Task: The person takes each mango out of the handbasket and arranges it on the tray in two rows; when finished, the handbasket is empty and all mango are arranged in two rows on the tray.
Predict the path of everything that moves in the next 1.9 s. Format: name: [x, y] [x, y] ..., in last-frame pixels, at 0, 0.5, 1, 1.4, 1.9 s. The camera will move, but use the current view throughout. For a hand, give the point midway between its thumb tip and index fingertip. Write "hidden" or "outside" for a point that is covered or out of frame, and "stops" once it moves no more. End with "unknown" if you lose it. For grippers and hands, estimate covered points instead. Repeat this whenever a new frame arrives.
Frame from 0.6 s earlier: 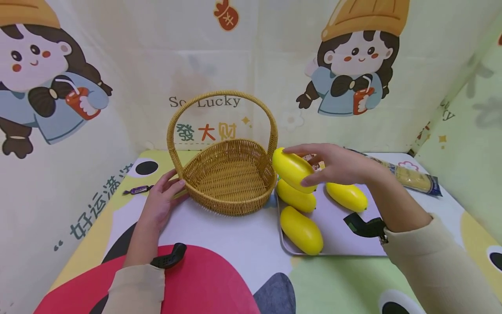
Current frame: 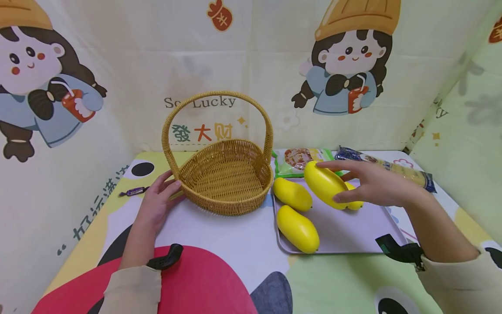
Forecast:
yellow mango: [326, 185] [346, 203] [354, 222] [354, 227] [355, 227]
right hand: [325, 184] [347, 204] [353, 223] [354, 228] [353, 228]

